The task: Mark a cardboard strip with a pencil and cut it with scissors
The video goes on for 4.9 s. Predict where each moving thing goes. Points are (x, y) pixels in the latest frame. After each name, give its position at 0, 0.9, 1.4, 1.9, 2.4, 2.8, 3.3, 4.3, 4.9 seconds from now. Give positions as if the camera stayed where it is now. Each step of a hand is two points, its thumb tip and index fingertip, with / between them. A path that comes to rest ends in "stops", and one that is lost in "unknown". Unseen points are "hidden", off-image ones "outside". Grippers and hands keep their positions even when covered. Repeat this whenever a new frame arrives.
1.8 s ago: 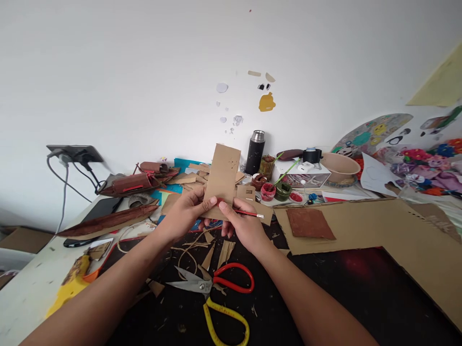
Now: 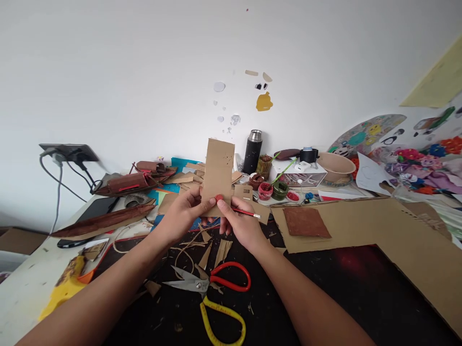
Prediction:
brown cardboard strip: (218, 176) (196, 179) (201, 182) (204, 183) (203, 180) (204, 179) (199, 175) (201, 173) (205, 173)
red pencil: (243, 211) (250, 207) (236, 212) (231, 217) (233, 217) (230, 221) (236, 215) (250, 206) (249, 208)
small red disc: (219, 198) (210, 194) (214, 199) (215, 202) (216, 202) (215, 204) (213, 202) (213, 202) (216, 205)
left hand: (222, 202)/(216, 200) (213, 193)/(212, 190) (215, 196)/(215, 191) (218, 199)/(219, 194) (215, 197)/(215, 188) (218, 203)/(217, 193) (216, 201)/(216, 192) (216, 201)/(213, 190) (221, 205)/(215, 191)
right hand: (217, 200)/(219, 211) (227, 191)/(225, 203) (219, 203)/(216, 203) (217, 207)/(216, 202) (219, 206)/(218, 202) (217, 207)/(216, 204) (221, 203)/(219, 203) (234, 191)/(226, 205) (232, 193)/(225, 206)

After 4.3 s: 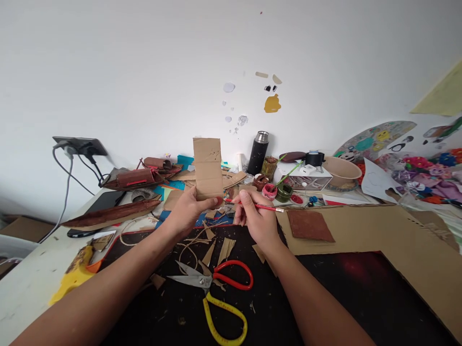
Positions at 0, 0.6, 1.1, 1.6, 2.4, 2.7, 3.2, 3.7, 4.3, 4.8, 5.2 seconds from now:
brown cardboard strip: (209, 171) (213, 171) (208, 170) (206, 170) (205, 171) (204, 171) (212, 172) (223, 177) (214, 172) (206, 174) (205, 177)
red pencil: (256, 206) (256, 207) (257, 210) (251, 214) (247, 218) (251, 212) (254, 208) (250, 211) (253, 206) (249, 212) (240, 222)
left hand: (223, 199)/(219, 188) (227, 204)/(222, 190) (225, 200)/(221, 188) (223, 198)/(220, 190) (224, 198)/(221, 190) (223, 197)/(220, 188) (227, 202)/(222, 192) (225, 208)/(223, 198) (227, 204)/(220, 192) stops
right hand: (242, 190)/(232, 203) (240, 192)/(231, 205) (238, 193)/(231, 207) (233, 198)/(229, 213) (228, 203)/(225, 217) (233, 198)/(228, 212) (237, 193)/(231, 207) (231, 196)/(228, 212) (236, 192)/(232, 207) (231, 197)/(228, 212) (221, 208)/(221, 221)

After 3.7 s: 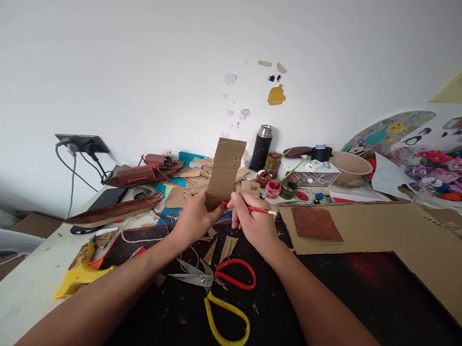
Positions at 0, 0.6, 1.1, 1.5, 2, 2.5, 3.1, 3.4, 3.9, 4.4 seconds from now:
brown cardboard strip: (224, 173) (214, 168) (207, 170) (205, 174) (215, 169) (229, 175) (243, 181) (245, 183) (232, 179) (206, 165)
red pencil: (253, 209) (256, 204) (251, 209) (242, 220) (262, 205) (253, 207) (246, 214) (242, 215) (249, 209) (262, 203)
small red disc: (223, 206) (224, 201) (221, 198) (221, 198) (222, 201) hidden hidden hidden hidden (220, 195)
left hand: (226, 205)/(224, 196) (229, 201)/(221, 189) (225, 196)/(221, 188) (226, 197)/(224, 190) (224, 199)/(219, 189) (224, 205)/(224, 195) (221, 214)/(225, 207) (220, 215)/(225, 209) (225, 208)/(227, 197) (225, 194)/(221, 183)
right hand: (233, 193)/(229, 210) (238, 189)/(233, 204) (232, 194)/(229, 209) (222, 206)/(222, 219) (243, 188)/(235, 203) (235, 192)/(231, 209) (227, 200)/(228, 218) (225, 203)/(226, 220) (232, 196)/(233, 215) (244, 185)/(236, 198)

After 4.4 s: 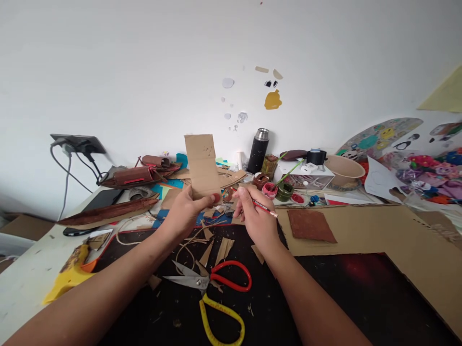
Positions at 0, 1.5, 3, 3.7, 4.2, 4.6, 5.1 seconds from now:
brown cardboard strip: (203, 167) (204, 173) (196, 176) (182, 172) (186, 174) (185, 172) (182, 171)
red pencil: (258, 205) (238, 202) (242, 206) (237, 225) stops
left hand: (222, 196)/(218, 185) (227, 202)/(223, 193) (223, 201)/(220, 191) (214, 188)/(210, 183) stops
right hand: (241, 187)/(232, 200) (221, 203)/(223, 208) (220, 202)/(222, 207) (217, 209)/(214, 219) (215, 211)/(213, 220) (214, 210)/(214, 221) (217, 209)/(218, 220)

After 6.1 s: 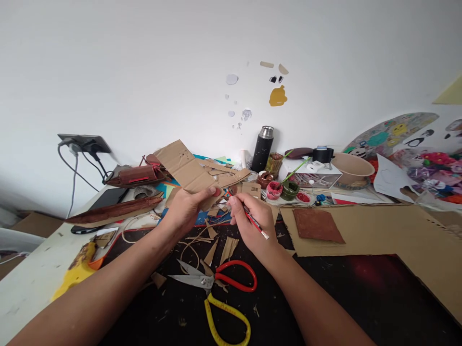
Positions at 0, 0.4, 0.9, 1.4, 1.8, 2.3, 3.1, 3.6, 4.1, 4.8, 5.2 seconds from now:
brown cardboard strip: (186, 170) (193, 171) (200, 173) (196, 174) (189, 169) (181, 163) (194, 173) (248, 245) (246, 259) stops
red pencil: (250, 218) (249, 209) (246, 212) (243, 212) (238, 216) (232, 237) (252, 209) (278, 199) (269, 203) (266, 206) (264, 202)
small red disc: (217, 191) (224, 196) hidden hidden hidden hidden (238, 192) (264, 178) (246, 188) hidden hidden
left hand: (219, 188)/(215, 180) (225, 194)/(223, 181) (223, 191)/(225, 188) (215, 184)/(216, 182) (210, 180)/(210, 175) (203, 174)/(204, 169) (216, 186)/(214, 179) (258, 257)/(254, 244) (249, 198)/(247, 184) (233, 172)/(231, 168) (244, 157)/(238, 162)
right hand: (232, 197)/(229, 210) (231, 194)/(229, 201) (225, 199)/(224, 205) (223, 199)/(226, 206) (224, 212)/(226, 215) (226, 233)/(229, 233) (240, 201)/(240, 204) (264, 181)/(261, 187) (250, 187)/(247, 194) (248, 187)/(244, 195) (247, 186)/(238, 201)

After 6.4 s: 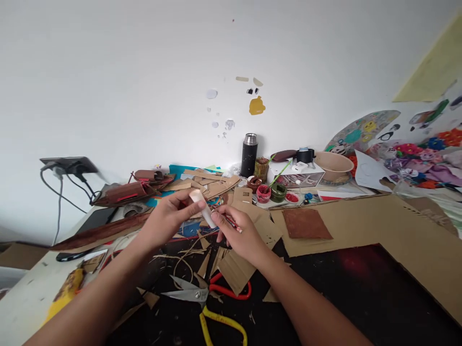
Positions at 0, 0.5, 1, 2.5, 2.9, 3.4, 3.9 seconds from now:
red pencil: (231, 222) (227, 234) (223, 238) (223, 238) (221, 236) (228, 228) (217, 241)
white glue stick: (204, 209) (213, 217) (208, 219) (209, 220) (210, 221) (214, 181) (233, 162)
left hand: (206, 200)/(202, 206) (193, 192)/(201, 190) (197, 191)/(196, 195) (212, 207)/(211, 211) (214, 207)/(214, 212) (216, 162)/(216, 160) (236, 156)/(234, 153)
right hand: (212, 214)/(213, 221) (203, 227)/(208, 234) (202, 234)/(213, 241) (209, 230)/(216, 231) (210, 232)/(217, 231) (211, 221)/(215, 224) (204, 233)/(211, 231)

